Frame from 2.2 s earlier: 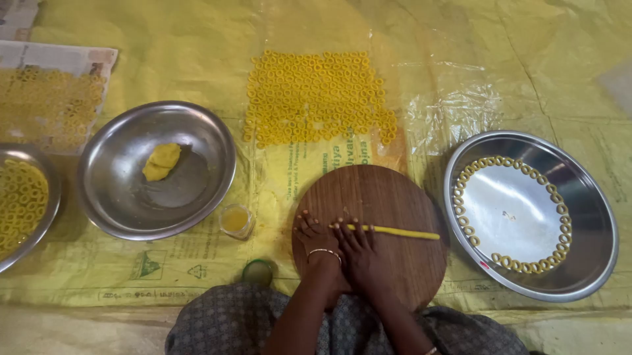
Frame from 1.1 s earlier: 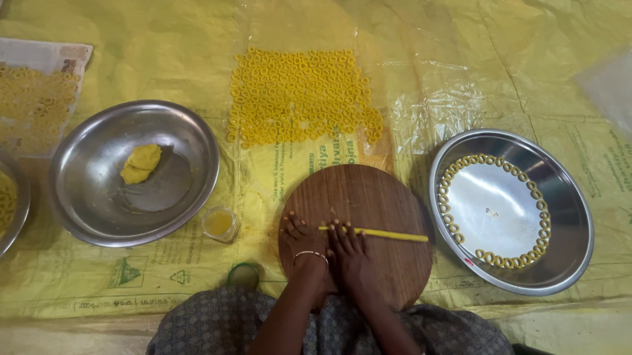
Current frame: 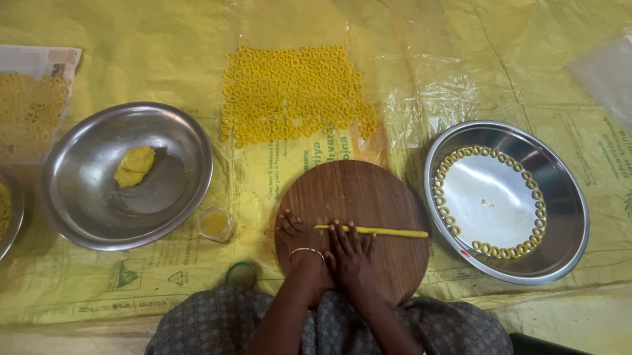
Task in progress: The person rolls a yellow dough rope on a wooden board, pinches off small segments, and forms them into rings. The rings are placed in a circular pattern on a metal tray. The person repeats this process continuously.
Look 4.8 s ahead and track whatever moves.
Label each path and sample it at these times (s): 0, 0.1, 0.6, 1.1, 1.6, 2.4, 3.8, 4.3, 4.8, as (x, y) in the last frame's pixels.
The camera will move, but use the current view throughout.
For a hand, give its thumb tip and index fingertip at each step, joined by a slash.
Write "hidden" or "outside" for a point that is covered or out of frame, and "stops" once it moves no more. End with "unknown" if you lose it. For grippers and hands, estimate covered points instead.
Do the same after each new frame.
yellow dough rope: (371, 231) (372, 230) (373, 231) (374, 232) (373, 222) (377, 231) (377, 223) stops
left hand: (323, 256)/(306, 227) (322, 244)/(304, 219) (322, 252)/(301, 222) (318, 248)/(305, 223) (327, 239)/(307, 220) (317, 244)/(300, 223) (314, 246)/(296, 217) (312, 266)/(303, 227) (311, 253)/(299, 222)
right hand: (326, 251)/(333, 225) (328, 247)/(334, 222) (329, 253)/(335, 227) (333, 251)/(339, 225) (335, 236)/(340, 211) (338, 249)/(346, 222) (344, 229)/(352, 205) (350, 228)/(357, 204) (353, 227)/(359, 205)

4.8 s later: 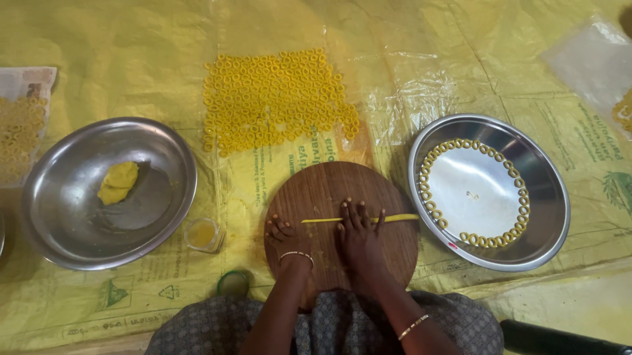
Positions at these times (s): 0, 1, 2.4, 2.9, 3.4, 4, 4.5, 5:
yellow dough rope: (367, 219) (366, 228) (368, 214) (349, 201) (349, 201) (353, 197) (356, 196) (366, 196)
left hand: (303, 255)/(289, 225) (303, 257)/(295, 230) (299, 237)/(300, 230) (278, 244)/(280, 236) (281, 239)/(278, 235) (294, 227)/(289, 233) (293, 225)/(290, 226) (302, 224)/(301, 226)
right hand: (341, 227)/(346, 205) (344, 246)/(352, 219) (372, 220)/(368, 207) (354, 220)/(348, 206) (321, 247)/(315, 236) (316, 241)/(312, 233) (320, 235)/(315, 226) (320, 229)/(315, 225)

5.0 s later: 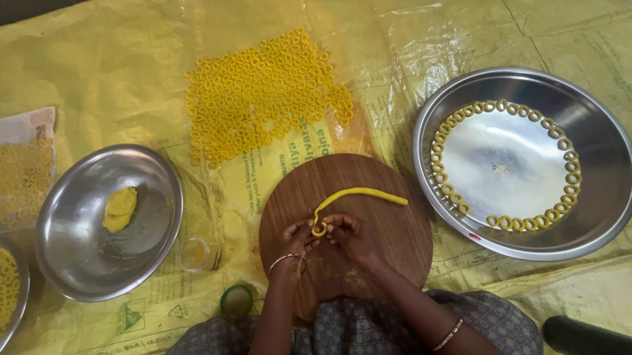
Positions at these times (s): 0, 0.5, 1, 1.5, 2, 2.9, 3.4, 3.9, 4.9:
small yellow dough ring: (319, 230) (321, 231) (319, 233) (317, 231) (319, 230) (318, 219) (320, 220) (321, 220) (323, 210)
left hand: (311, 221)/(313, 223) (316, 223)/(319, 223) (318, 230)/(314, 227) (314, 231)/(311, 225) (300, 234)/(298, 226) (314, 215)/(314, 213) stops
right hand: (328, 226)/(323, 222) (328, 228)/(323, 222) (330, 227)/(322, 211) (327, 235)/(321, 223) (326, 237)/(319, 227) (325, 220)/(322, 214) (328, 216)/(322, 212) stops

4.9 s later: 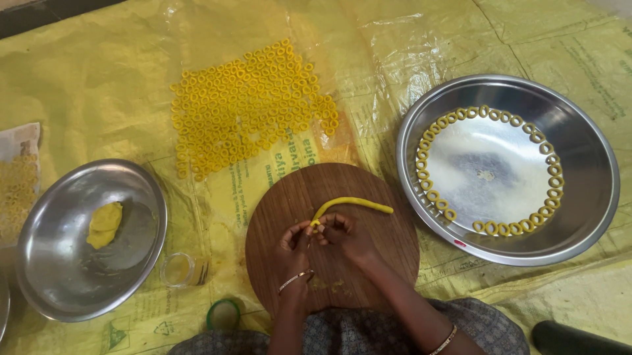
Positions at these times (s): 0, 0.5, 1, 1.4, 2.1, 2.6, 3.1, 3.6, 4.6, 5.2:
small yellow dough ring: (315, 226) (317, 227) (319, 225) (319, 225) (353, 212) (494, 217) (479, 219) (481, 219) (481, 217) (469, 217)
left hand: (310, 229)/(309, 227) (310, 227)/(306, 216) (305, 224)/(308, 217) (315, 228)/(316, 222) (347, 232)/(335, 212) (388, 264)/(391, 247) (388, 272)/(392, 243) (390, 273)/(391, 242) (389, 266)/(390, 245) (342, 263)/(338, 245)
right hand: (323, 228)/(317, 226) (326, 224)/(319, 223) (328, 223)/(321, 221) (325, 227)/(321, 222) (357, 214)/(356, 209) (497, 210)/(494, 208) (484, 216)/(481, 217) (490, 215)/(485, 214) (485, 211)/(484, 210) (372, 210)/(366, 191)

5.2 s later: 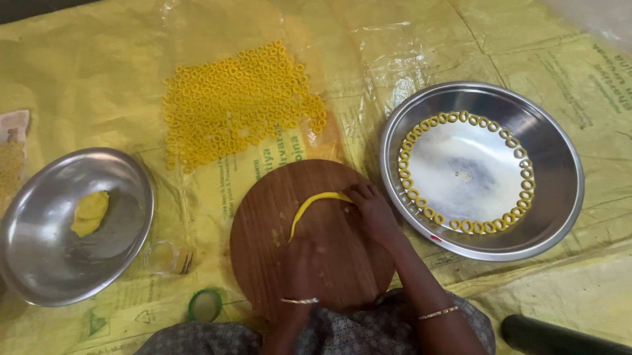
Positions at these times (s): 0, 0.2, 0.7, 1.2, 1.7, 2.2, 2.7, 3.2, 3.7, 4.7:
yellow dough rope: (316, 197) (316, 197) (317, 210) (328, 229) (333, 225) (336, 222) (336, 221) (340, 226) stops
left hand: (317, 260)/(314, 242) (288, 245)/(277, 236) (271, 240)/(272, 237) (268, 245)/(267, 242) (282, 280)/(263, 251) (286, 246)/(263, 238) (285, 265)/(266, 247) (289, 260)/(270, 242) (288, 257)/(270, 244) (289, 251)/(266, 241)
right hand: (349, 209)/(344, 191) (349, 211)/(343, 192) (360, 224)/(350, 211) (368, 226)/(351, 215) (294, 267)/(289, 237) (292, 257)/(289, 230) (294, 255)/(292, 228) (299, 260)/(296, 232) (299, 262)/(299, 234) (304, 261)/(305, 232)

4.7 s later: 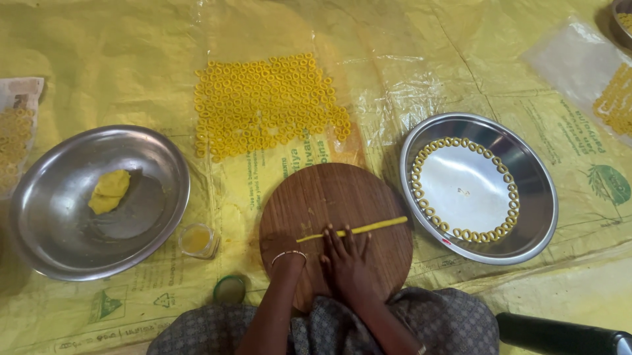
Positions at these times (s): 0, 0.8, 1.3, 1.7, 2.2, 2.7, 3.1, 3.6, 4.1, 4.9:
yellow dough rope: (354, 231) (351, 223) (356, 225) (354, 221) (351, 222) (350, 222) (356, 224) (361, 225) (366, 223) (369, 220)
left hand: (300, 250)/(277, 238) (297, 251)/(280, 243) (294, 255)/(285, 247) (304, 236)/(304, 226) (307, 230)/(302, 232) (306, 224)/(303, 231) (305, 229)/(302, 230) (310, 231)/(306, 234) (311, 239)/(310, 236) (299, 243)/(302, 230)
right hand: (323, 257)/(327, 230) (324, 235)/(329, 209) (336, 235)/(335, 212) (341, 237)/(333, 229) (317, 250)/(316, 238) (320, 243)/(314, 236) (323, 238)/(323, 230) (321, 238)/(317, 232) (328, 233)/(323, 224) (317, 239)/(316, 232)

